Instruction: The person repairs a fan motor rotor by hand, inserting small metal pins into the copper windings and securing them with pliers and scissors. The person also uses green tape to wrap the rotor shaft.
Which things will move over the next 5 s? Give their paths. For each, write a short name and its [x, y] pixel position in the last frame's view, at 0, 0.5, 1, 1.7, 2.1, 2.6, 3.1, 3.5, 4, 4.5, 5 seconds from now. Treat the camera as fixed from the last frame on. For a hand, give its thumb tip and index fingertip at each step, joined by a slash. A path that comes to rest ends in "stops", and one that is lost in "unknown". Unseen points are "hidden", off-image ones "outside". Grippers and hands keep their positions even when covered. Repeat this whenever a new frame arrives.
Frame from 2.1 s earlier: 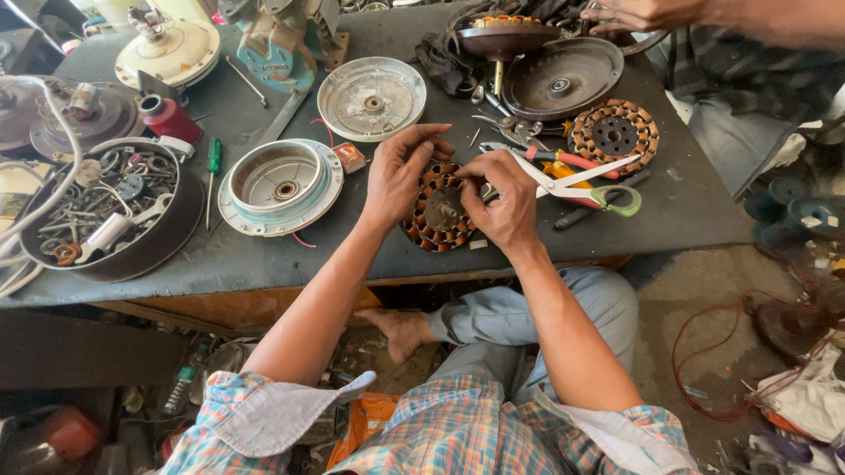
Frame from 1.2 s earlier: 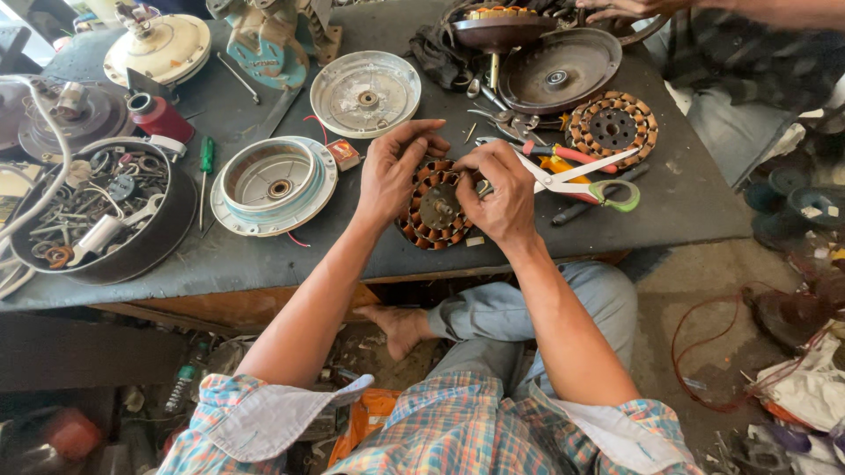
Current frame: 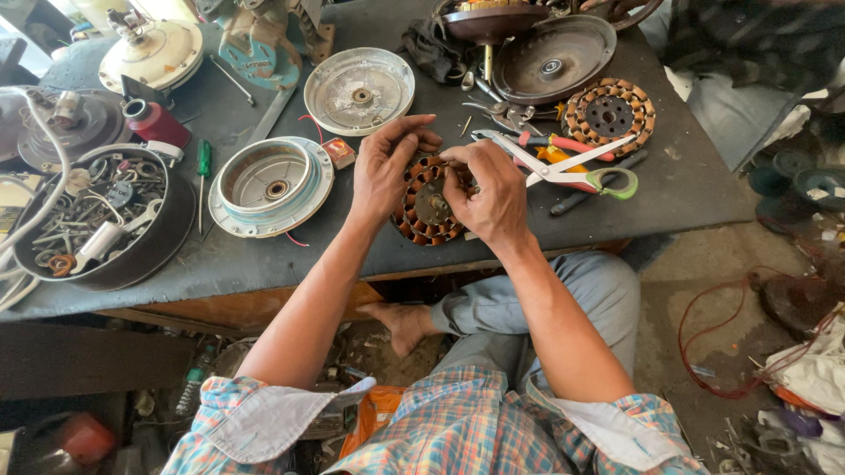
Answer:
left hand: [414, 134]/[432, 118] [414, 134]/[432, 117] [416, 134]/[433, 119] [414, 134]/[431, 117] [414, 134]/[432, 119] [413, 134]/[430, 118] [415, 134]/[432, 119] [399, 133]/[413, 111] [392, 163]/[401, 142] [406, 167]/[411, 139] [411, 167]/[413, 137]
right hand: [452, 170]/[449, 153] [449, 171]/[444, 151] [444, 172]/[439, 151] [447, 178]/[448, 168] [442, 175]/[441, 166] [457, 175]/[450, 158] [446, 178]/[445, 166] [444, 179]/[441, 165] [438, 179]/[431, 165] stops

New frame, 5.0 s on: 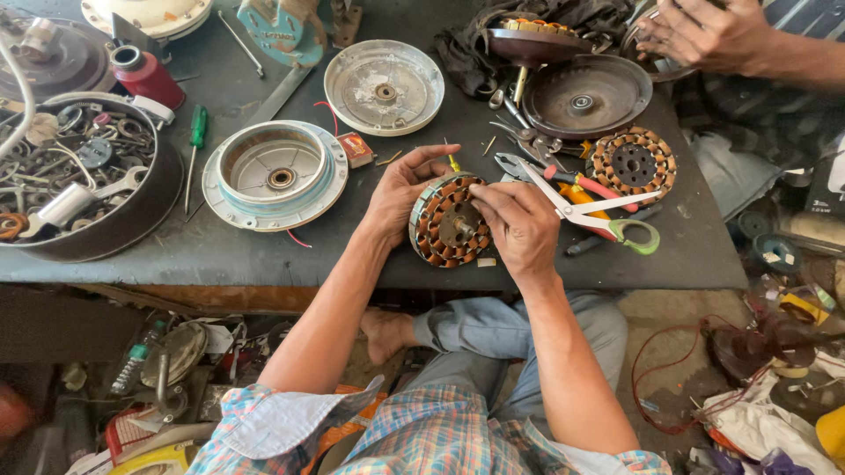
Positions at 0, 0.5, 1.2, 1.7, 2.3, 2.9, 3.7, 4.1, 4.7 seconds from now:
copper-wound fan rotor with shaft: [452, 222] [454, 220] [454, 221] [454, 222] [454, 223] [454, 223] [456, 223] [478, 238] [508, 263]
left hand: [449, 179]/[455, 148] [450, 179]/[457, 147] [453, 183]/[460, 151] [454, 184]/[460, 151] [455, 184]/[461, 151] [455, 184]/[460, 149] [458, 183]/[464, 147] [478, 210]/[487, 156] [497, 245]/[517, 203]
right hand: [475, 202]/[477, 185] [481, 200]/[485, 189] [478, 200]/[478, 188] [477, 200]/[479, 188] [476, 199]/[481, 190] [479, 198]/[484, 190] [485, 198]/[491, 185] [505, 236]/[518, 198] [524, 280]/[547, 241]

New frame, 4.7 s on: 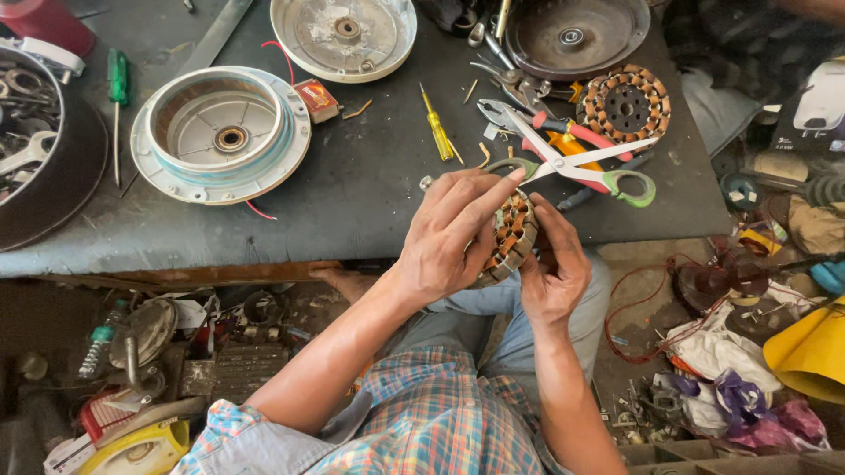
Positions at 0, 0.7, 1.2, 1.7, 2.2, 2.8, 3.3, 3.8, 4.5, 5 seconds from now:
copper-wound fan rotor with shaft: [499, 237] [493, 235] [509, 233] [508, 235] [511, 247] [508, 250] [506, 250] [480, 234] [420, 213] [409, 207]
left hand: [487, 217]/[514, 170] [469, 221]/[469, 172] [494, 204]/[493, 164] [497, 200]/[496, 163] [513, 218]/[517, 180] [513, 220]/[520, 183] [512, 217]/[521, 183] [480, 174]/[507, 164] [429, 164]/[443, 146] [422, 166]/[431, 139]
right hand: [516, 253]/[540, 207] [516, 244]/[541, 211] [539, 231]/[553, 203] [535, 240]/[553, 209] [554, 231]/[545, 212] [548, 239]/[551, 226] [544, 237]/[547, 218] [511, 219]/[513, 202] [456, 207]/[447, 193] [448, 192]/[440, 176]

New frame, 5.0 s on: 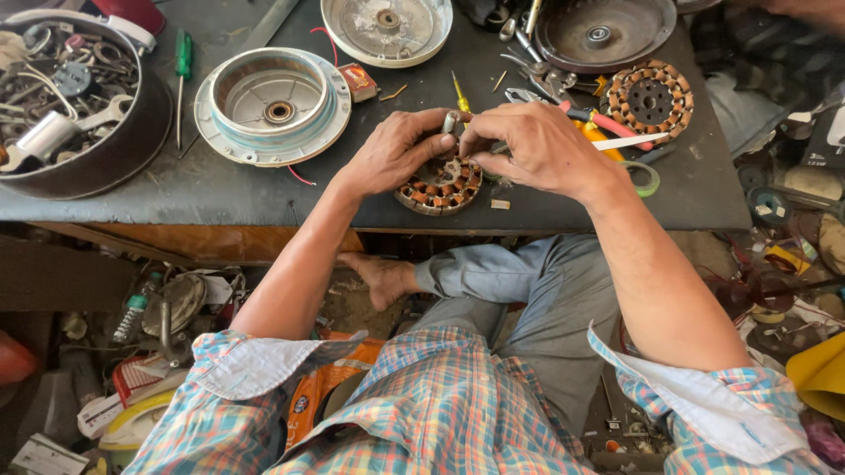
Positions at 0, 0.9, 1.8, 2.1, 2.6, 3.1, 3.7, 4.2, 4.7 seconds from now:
thin metal pin: hidden [480, 139] [466, 199] [472, 211] [473, 217] stops
left hand: [454, 139]/[462, 118] [450, 135]/[465, 119] [450, 137]/[465, 128] [452, 145]/[469, 115] [455, 197]/[437, 130] [456, 220]/[432, 177] [463, 215]/[439, 181] [463, 210]/[436, 178] [464, 207]/[435, 179]
right hand: [476, 163]/[470, 148] [486, 140]/[486, 122] [473, 206]/[478, 191] [477, 217]/[487, 198] [480, 226]/[493, 202] [478, 230]/[490, 207] [480, 228]/[490, 204] [475, 219]/[484, 199] [481, 215]/[496, 199]

